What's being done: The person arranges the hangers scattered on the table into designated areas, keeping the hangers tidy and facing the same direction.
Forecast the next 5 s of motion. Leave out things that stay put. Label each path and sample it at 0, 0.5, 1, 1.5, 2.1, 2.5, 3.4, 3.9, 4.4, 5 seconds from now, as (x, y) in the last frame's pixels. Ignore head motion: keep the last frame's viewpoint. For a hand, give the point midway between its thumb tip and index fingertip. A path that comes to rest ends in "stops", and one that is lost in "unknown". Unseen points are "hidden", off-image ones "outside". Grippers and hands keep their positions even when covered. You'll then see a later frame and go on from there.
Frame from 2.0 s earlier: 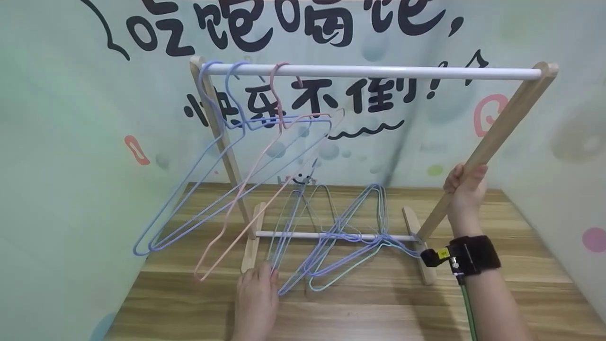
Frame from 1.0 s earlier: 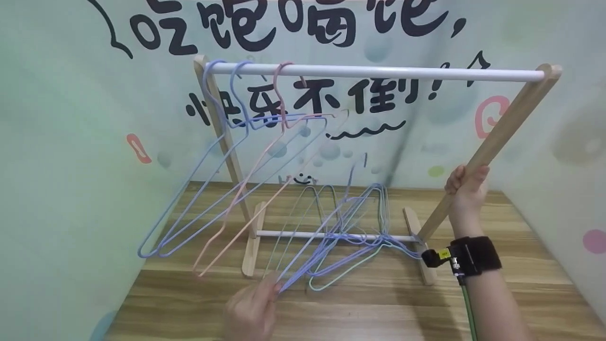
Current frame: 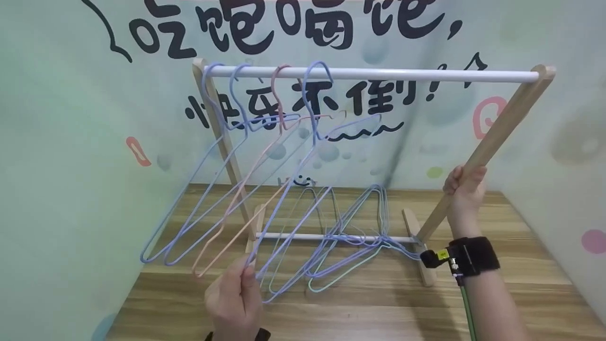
blue wire hanger: (311, 178) (304, 161) (309, 165) (311, 169) (309, 168) (306, 168) stops
left hand: (252, 258) (252, 234) (261, 228) (262, 232) (263, 232) (261, 233) (264, 242) (273, 253) (284, 256) (285, 261)

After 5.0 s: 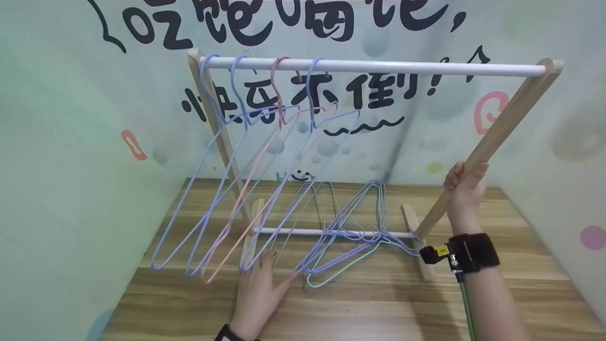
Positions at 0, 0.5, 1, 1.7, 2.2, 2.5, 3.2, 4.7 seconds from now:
blue wire hanger: (309, 238) (309, 238) (311, 237) (316, 229) (329, 234) (338, 227) (341, 224) (330, 169)
left hand: (283, 256) (282, 261) (281, 259) (287, 265) (292, 271) (290, 273) (285, 279) (281, 235)

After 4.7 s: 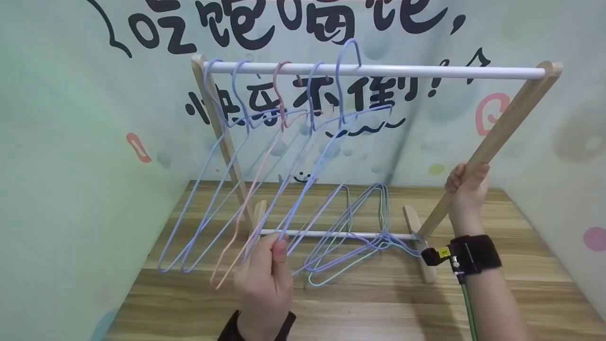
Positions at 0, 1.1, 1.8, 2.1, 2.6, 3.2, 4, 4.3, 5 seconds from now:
left hand: (284, 234) (292, 229) (296, 227) (297, 225) (294, 224) (293, 230) (299, 248) (298, 248) (292, 252)

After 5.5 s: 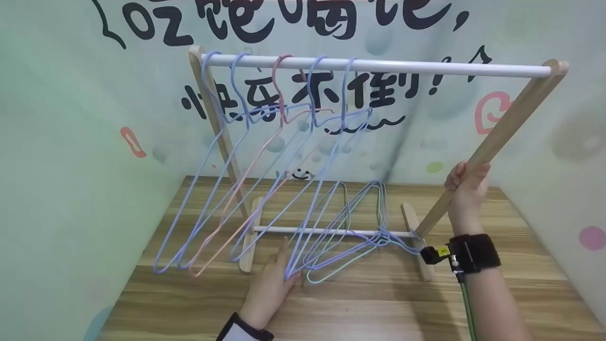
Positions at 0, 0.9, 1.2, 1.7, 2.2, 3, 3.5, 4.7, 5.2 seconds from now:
blue wire hanger: (331, 229) (343, 228) (346, 219) (347, 220) (368, 239) (375, 194) (371, 167) (363, 168) (363, 168)
left hand: (291, 250) (299, 259) (303, 261) (305, 265) (310, 282) (317, 277) (323, 252) (329, 239) (329, 233)

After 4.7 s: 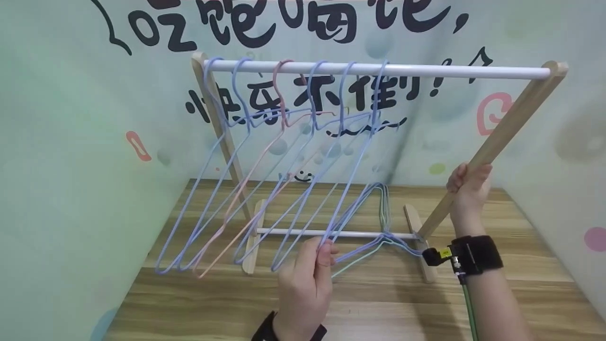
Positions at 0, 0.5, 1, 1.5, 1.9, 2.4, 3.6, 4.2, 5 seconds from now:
left hand: (329, 240) (329, 235) (328, 235) (326, 240) (327, 242) (332, 248) (324, 261) (322, 264) (333, 275)

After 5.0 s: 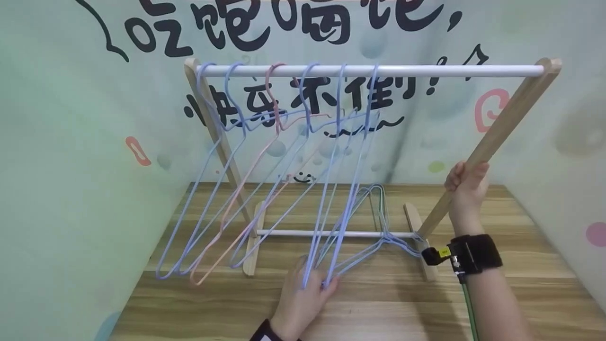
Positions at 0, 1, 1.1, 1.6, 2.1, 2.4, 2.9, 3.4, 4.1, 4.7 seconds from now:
blue wire hanger: (354, 225) (355, 223) (352, 224) (373, 228) (408, 237) (407, 228) (406, 211) (397, 170) (389, 177) (385, 175)
left hand: (332, 276) (321, 273) (321, 270) (333, 281) (349, 310) (350, 306) (342, 306) (336, 266) (347, 249) (353, 245)

